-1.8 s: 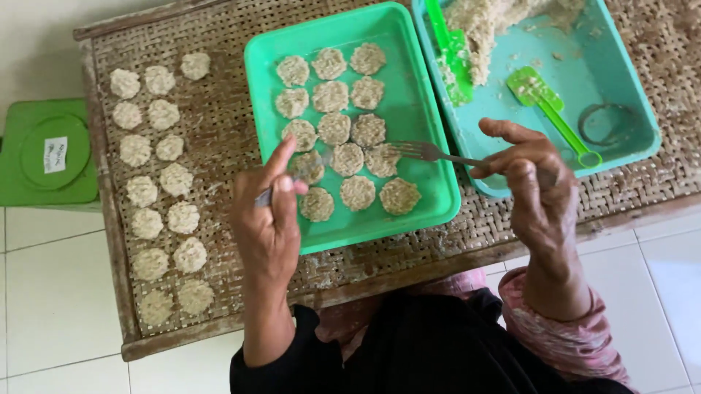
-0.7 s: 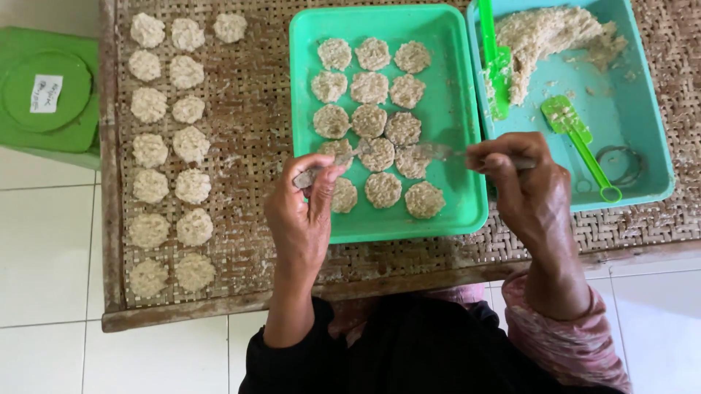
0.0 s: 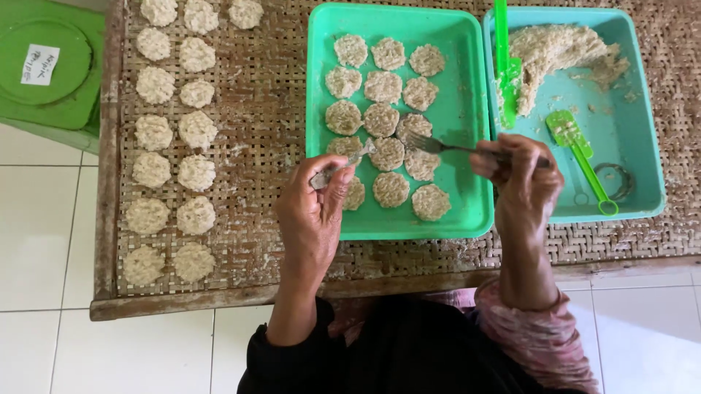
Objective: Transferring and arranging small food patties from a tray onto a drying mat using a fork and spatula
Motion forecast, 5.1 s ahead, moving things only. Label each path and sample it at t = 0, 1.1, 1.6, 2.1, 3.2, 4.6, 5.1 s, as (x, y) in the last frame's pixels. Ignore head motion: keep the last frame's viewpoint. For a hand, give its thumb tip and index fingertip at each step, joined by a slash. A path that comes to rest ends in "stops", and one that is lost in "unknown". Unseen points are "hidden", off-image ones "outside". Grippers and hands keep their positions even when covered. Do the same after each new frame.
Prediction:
metal fork: (344, 164) (351, 169) (359, 172) (359, 172) (366, 175) (392, 141) (391, 158)
metal fork: (473, 150) (450, 167) (451, 177) (455, 178) (442, 183) (493, 151) (489, 118)
left hand: (346, 173)/(341, 158) (357, 180)/(351, 166) (361, 178)/(357, 165) (362, 177)/(356, 165) (371, 181)/(365, 169) (389, 146)/(388, 138) (387, 163)/(386, 155)
right hand: (524, 142)/(505, 144) (482, 167)/(465, 172) (475, 185)/(460, 189) (490, 178)/(469, 181) (452, 188)/(443, 191) (533, 160)/(524, 154) (530, 115)/(523, 111)

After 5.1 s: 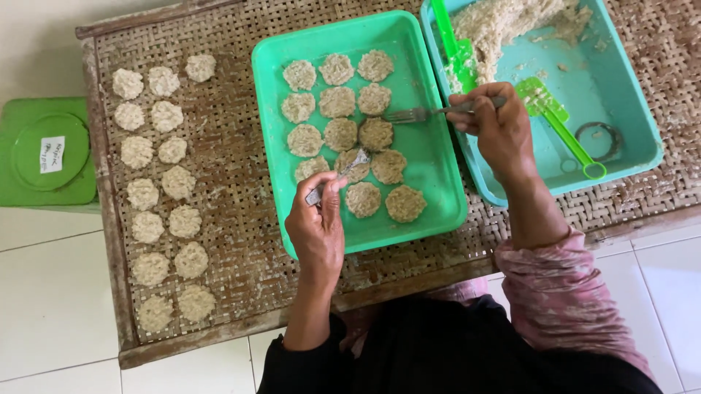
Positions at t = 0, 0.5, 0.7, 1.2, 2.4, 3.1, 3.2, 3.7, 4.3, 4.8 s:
metal fork: (337, 177) (335, 178) (335, 177) (332, 178) (362, 164) (538, 189) (533, 183) (538, 179) (519, 178) (519, 178)
metal fork: (444, 111) (448, 108) (443, 105) (450, 105) (481, 99) (675, 135) (674, 137) (665, 135) (623, 133) (623, 133)
metal ring mold: (376, 134) (376, 134) (376, 134) (377, 131) (395, 101) (603, 106) (601, 106) (578, 108) stops
left hand: (333, 183)/(334, 175) (328, 185)/(329, 176) (330, 185)/(327, 176) (326, 185)/(325, 177) (360, 198)/(359, 177) (539, 212)/(554, 196) (536, 210)/(552, 197) (526, 213)/(561, 197) (381, 315)/(380, 298) (346, 332)/(339, 315)
right hand: (482, 99)/(475, 96) (488, 92)/(484, 90) (473, 91)/(469, 90) (484, 83)/(485, 85) (529, 93)/(524, 90) (665, 150)/(668, 149) (673, 160)/(669, 157) (671, 160)/(670, 150) (678, 160)/(687, 157) (563, 160)/(575, 146)

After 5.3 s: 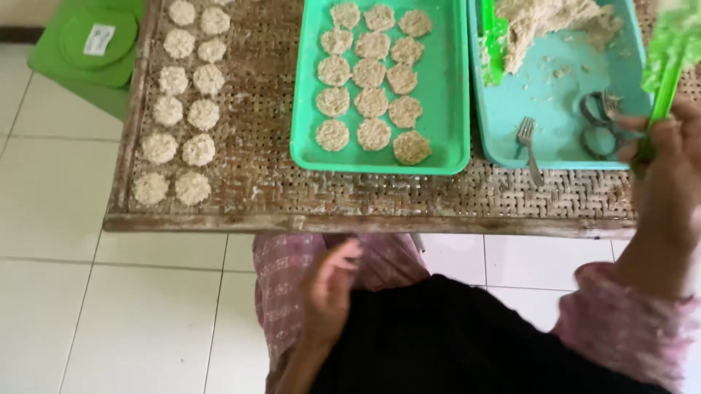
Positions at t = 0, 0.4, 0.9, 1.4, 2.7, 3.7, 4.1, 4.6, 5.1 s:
metal fork: (530, 151) (530, 151) (530, 151) (579, 132) (574, 100) (578, 106) (573, 104) (602, 108) (571, 138)
light green plastic spatula: (666, 88) (495, 142) (482, 106) (495, 101) (521, 117) (522, 94) (519, 105) (506, 109) (464, 151)
left hand: (340, 268)/(353, 245) (522, 189)/(514, 199) (480, 142)/(480, 158) (485, 128)/(493, 138) (509, 136)/(521, 137) (508, 110)/(512, 104) (507, 122)/(512, 117) (493, 131)/(495, 122) (434, 197)/(441, 174)
right hand: (665, 122)/(664, 99) (522, 191)/(510, 182) (509, 166)/(520, 155) (615, 145)/(618, 154) (592, 134)/(583, 99) (604, 145)/(592, 110) (597, 140)/(587, 101) (613, 147)/(606, 114) (602, 162)/(606, 160)

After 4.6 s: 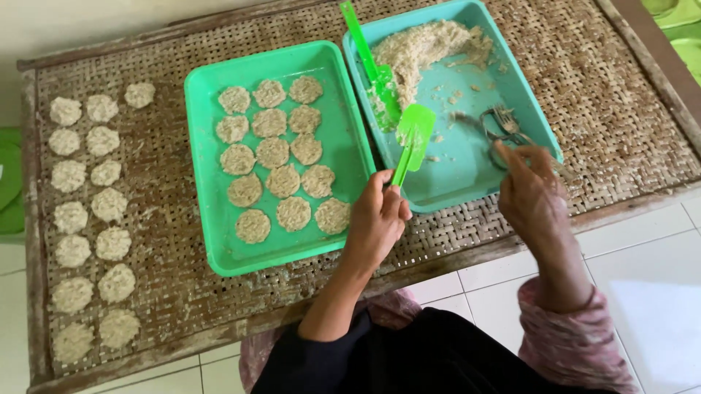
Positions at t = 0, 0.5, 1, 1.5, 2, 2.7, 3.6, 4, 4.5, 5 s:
metal fork: (491, 138) (477, 161) (440, 164) stops
light green plastic spatula: (404, 160) (369, 222) (296, 259) (305, 276) (379, 264) (386, 253) (266, 232) (261, 233) (265, 240) (260, 246)
green plastic tray: (280, 158) (280, 158) (280, 158) (280, 158) (276, 158) (277, 170) (270, 174) stops
left hand: (396, 188)/(398, 174) (353, 277)/(357, 246) (278, 322)/(278, 290) (279, 336)/(282, 308) (228, 279)/(204, 253) (240, 295)/(219, 272) (256, 303)/(242, 292) stops
right hand: (510, 173)/(495, 144) (509, 179)/(512, 177) (317, 286)/(314, 251) (307, 291)/(289, 290) (379, 286)/(363, 278) (402, 270)/(380, 243) (274, 243)/(269, 218) (270, 238)/(256, 217) (280, 237)/(250, 228) (283, 241)/(247, 230)

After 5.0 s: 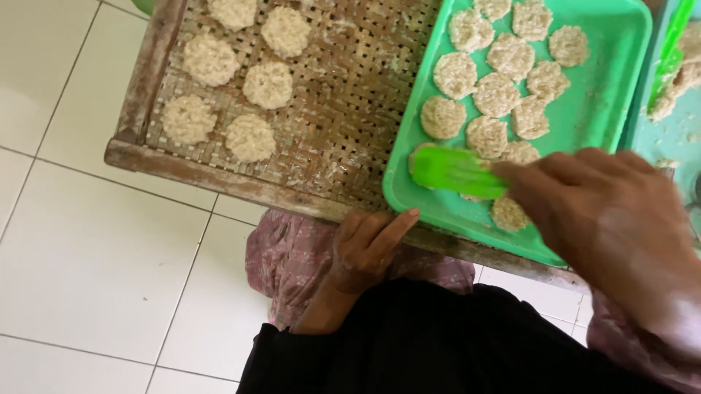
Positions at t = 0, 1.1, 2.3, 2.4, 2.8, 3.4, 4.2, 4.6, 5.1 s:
light green plastic spatula: (498, 183) (511, 159) (496, 141) (503, 145) (545, 159) (534, 194) (493, 165) (506, 149) outside
small round food patty: (423, 163) (423, 163) (423, 163) (423, 163) (423, 163) (423, 163) (426, 160) (424, 146) outside
left hand: (400, 229)/(414, 210) (398, 228)/(413, 210) (400, 232)/(416, 212) (400, 232)/(417, 212) (401, 231)/(416, 212) (403, 232)/(418, 213) (404, 231)/(418, 214) (406, 227)/(411, 207) (400, 191)/(399, 170)
right hand: (536, 197)/(501, 158) (544, 160)/(517, 142) (537, 130)/(504, 128) (546, 125)/(517, 132) (572, 164)/(556, 140) (570, 210)/(536, 170) (525, 174)/(496, 147) (517, 161)/(494, 134) outside

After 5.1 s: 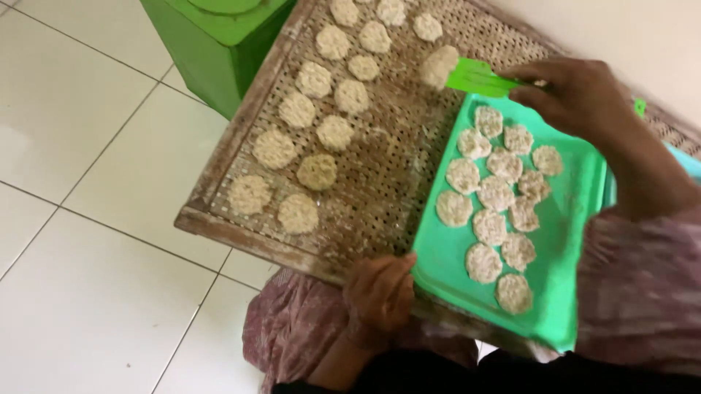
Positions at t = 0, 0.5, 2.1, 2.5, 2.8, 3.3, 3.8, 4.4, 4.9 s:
light green plastic spatula: (504, 84) (452, 52) hidden hidden (446, 34) (473, 42) (526, 91) (488, 287) (470, 282)
small round food patty: (439, 67) (399, 52) (406, 50) (406, 50) (406, 50) (406, 50) hidden hidden hidden
left hand: (410, 275)/(412, 258) (411, 278)/(417, 262) (417, 278)/(422, 264) (424, 281)/(424, 266) (418, 280)/(423, 265) (416, 281)/(424, 266) (410, 275)/(416, 262) (389, 273)/(387, 256) (385, 270)/(384, 248)
right hand: (518, 98)/(508, 72) (459, 51)/(456, 47) unknown

